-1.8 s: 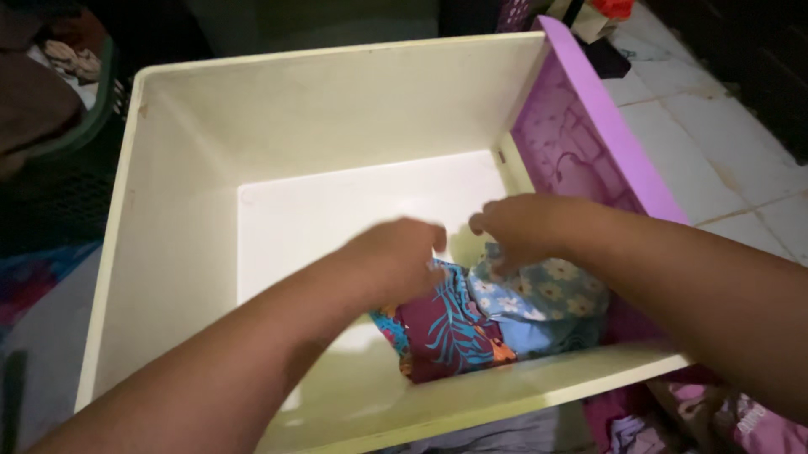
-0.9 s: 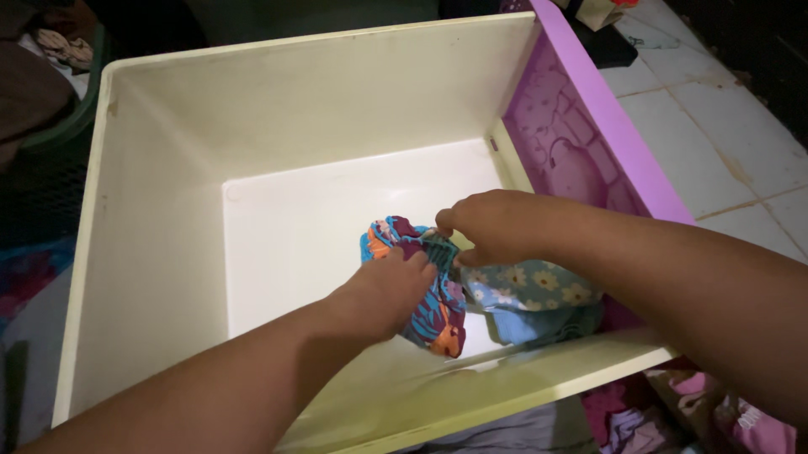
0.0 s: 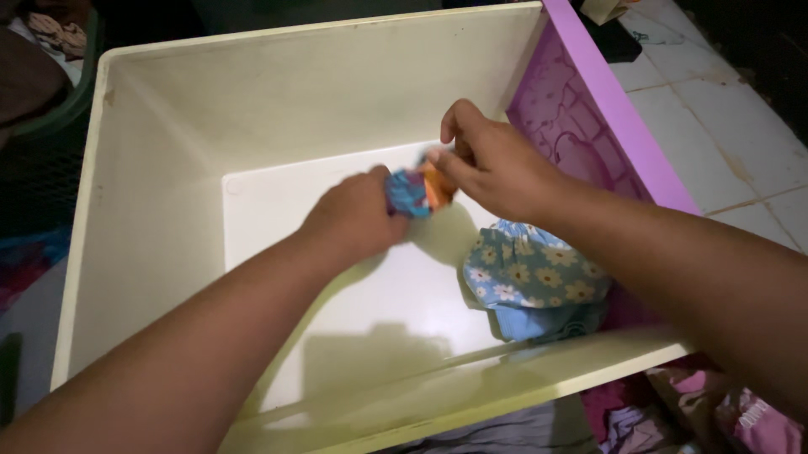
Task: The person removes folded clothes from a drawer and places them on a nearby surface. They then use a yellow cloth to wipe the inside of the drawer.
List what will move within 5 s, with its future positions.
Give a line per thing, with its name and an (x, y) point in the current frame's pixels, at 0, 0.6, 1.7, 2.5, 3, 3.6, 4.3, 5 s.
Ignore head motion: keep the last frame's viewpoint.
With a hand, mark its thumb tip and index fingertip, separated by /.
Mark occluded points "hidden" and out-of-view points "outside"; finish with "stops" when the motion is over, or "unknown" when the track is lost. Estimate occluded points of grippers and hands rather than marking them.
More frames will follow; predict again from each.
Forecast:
maroon garment with teal leaf print: (417, 190) (466, 129) outside outside outside stops
blue daisy-print shorts: (533, 269) (533, 269) (533, 269) (533, 269) (533, 269) (533, 269) (533, 269) (502, 211)
left hand: (403, 219)/(386, 192) (439, 181)/(427, 108) outside outside outside (763, 210)/(771, 166) (466, 215)/(466, 196) (451, 234)/(451, 216)
right hand: (432, 154)/(449, 145) (494, 81)/(436, 141) outside outside outside outside (513, 225)/(499, 213) (513, 267)/(488, 243)

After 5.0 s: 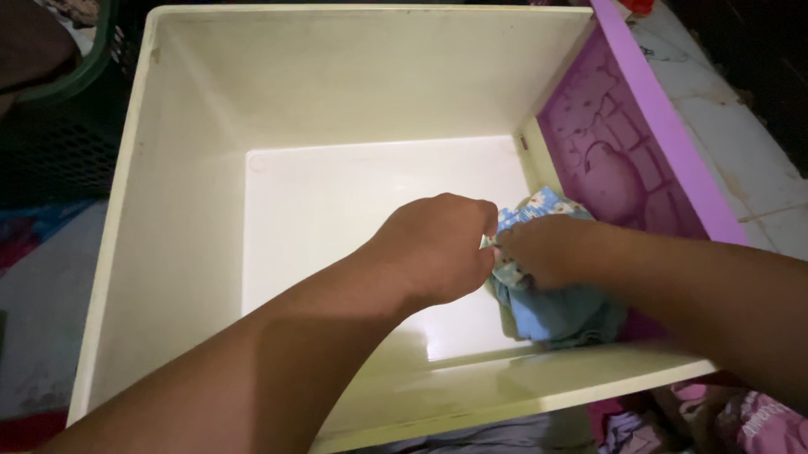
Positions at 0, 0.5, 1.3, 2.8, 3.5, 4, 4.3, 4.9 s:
blue daisy-print shorts: (530, 230) (483, 222) (484, 166) outside outside outside stops
left hand: (489, 254)/(487, 234) (486, 184)/(467, 234) (452, 174)/(468, 123) outside outside outside outside (532, 180)/(528, 146)
right hand: (535, 285)/(509, 259) (485, 218)/(488, 205) (491, 136)/(506, 93) outside outside outside outside (629, 245)/(626, 175)

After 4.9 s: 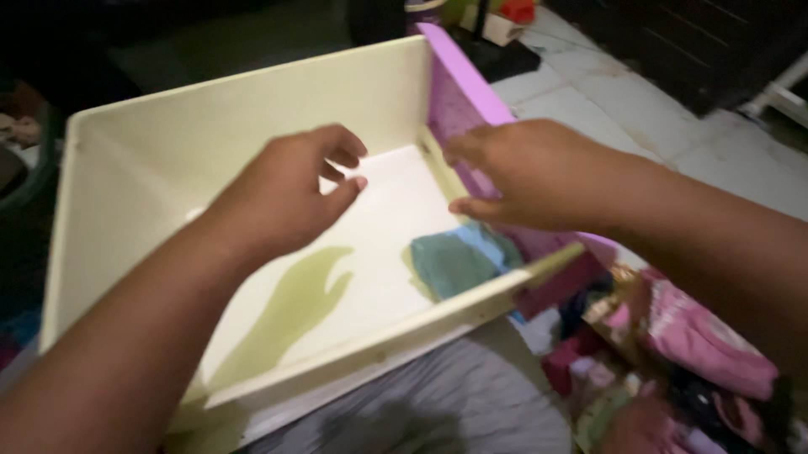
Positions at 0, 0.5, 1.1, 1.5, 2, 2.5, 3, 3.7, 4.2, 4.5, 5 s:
plain light blue garment: (463, 259) (463, 259) (466, 272) (400, 265) (355, 238) (371, 187) (576, 173) outside outside outside outside
left hand: (365, 182)/(361, 157) (353, 246)/(360, 220) (355, 257)/(361, 241) (383, 254)/(357, 196) (363, 230)/(354, 208) (361, 172)/(344, 149) (526, 117)/(509, 71) outside outside outside outside/(734, 448)
right hand: (460, 214)/(450, 161) (442, 251)/(417, 220) (469, 268)/(441, 247) (409, 266)/(386, 250) (370, 212)/(369, 201) (412, 113)/(404, 133) (680, 112)/(528, 128) outside outside outside outside

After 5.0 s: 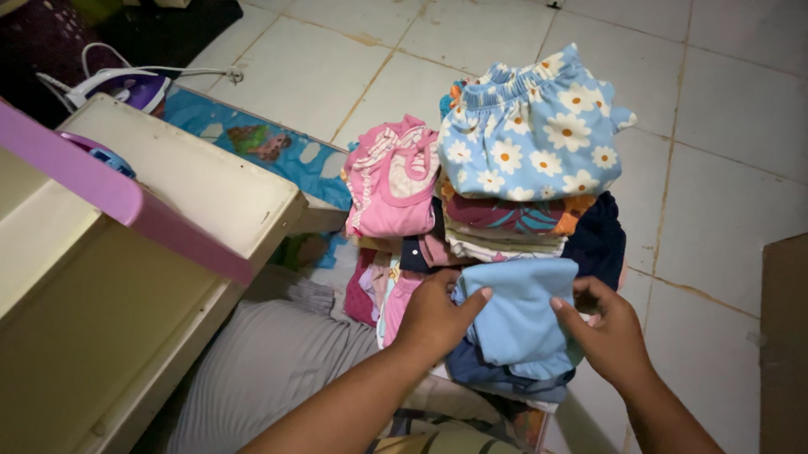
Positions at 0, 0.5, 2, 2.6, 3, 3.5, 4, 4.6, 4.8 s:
yellow and gray cleaning cloth: hidden hidden outside outside outside outside hidden outside (9, 377)
left hand: (488, 294)/(462, 280) (462, 291)/(432, 272) outside outside outside unknown
right hand: (554, 305)/(559, 296) (604, 289)/(624, 275) outside outside outside outside unknown

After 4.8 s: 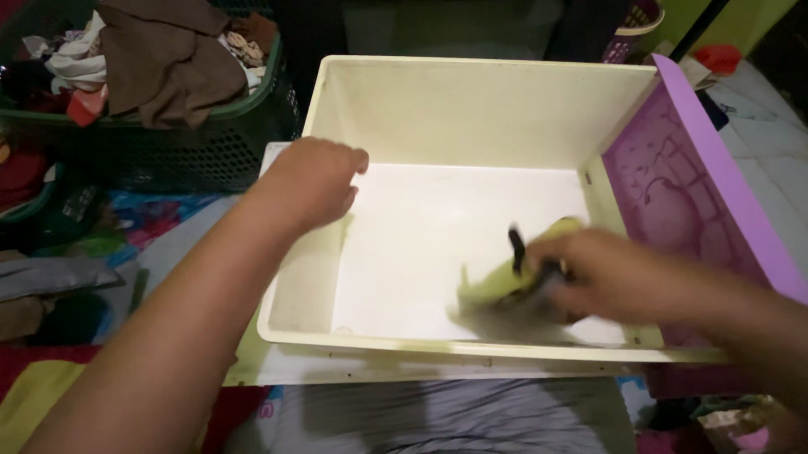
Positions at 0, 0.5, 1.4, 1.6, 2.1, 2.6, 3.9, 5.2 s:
yellow and gray cleaning cloth: (524, 288) (526, 284) (422, 227) (429, 275) (404, 282) (429, 216) (457, 270) (438, 223)
left hand: (351, 193)/(359, 173) (352, 214)/(355, 188) (340, 171)/(358, 165) (345, 149)/(357, 100) (347, 140)/(366, 119) (332, 125)/(339, 84) (336, 127)/(343, 110) (331, 133)/(349, 116)
right hand: (549, 298)/(538, 298) (563, 317)/(554, 305) (459, 265)/(460, 247) (439, 277)/(427, 245) (386, 288)/(346, 253) (409, 209)/(391, 172) (445, 267)/(419, 254) (422, 223)/(397, 192)

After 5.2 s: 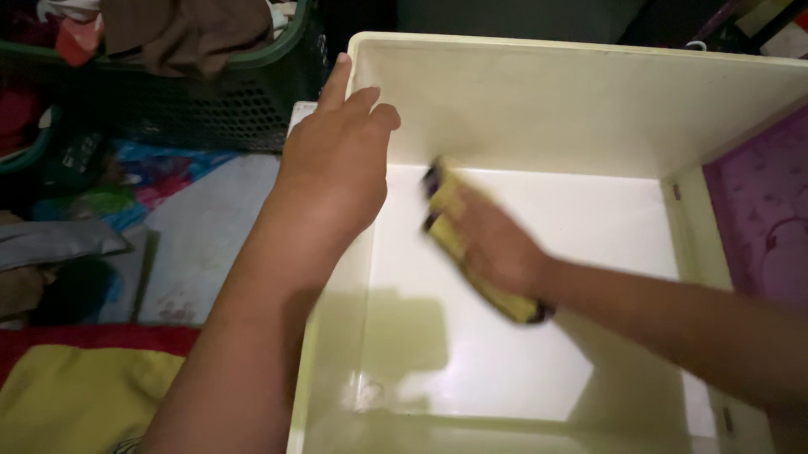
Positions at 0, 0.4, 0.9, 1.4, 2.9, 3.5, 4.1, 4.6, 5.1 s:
yellow and gray cleaning cloth: (482, 243) (438, 273) (472, 226) (439, 275) (449, 287) (647, 281) (537, 306) (572, 381) (627, 258)
left hand: (364, 147)/(390, 123) (363, 155)/(389, 126) (359, 157)/(385, 133) (363, 153)/(384, 132) (367, 148)/(376, 143) (352, 154)/(372, 153) (354, 158)/(389, 142) (346, 165)/(392, 141) (344, 162)/(392, 134)
right hand: (466, 249)/(438, 209) (420, 285)/(383, 241) (455, 232)/(431, 188) (425, 292)/(396, 235) (447, 304)/(405, 265) (639, 274)/(602, 222) (564, 330)/(523, 290) (579, 396)/(547, 379) (651, 298)/(643, 263)

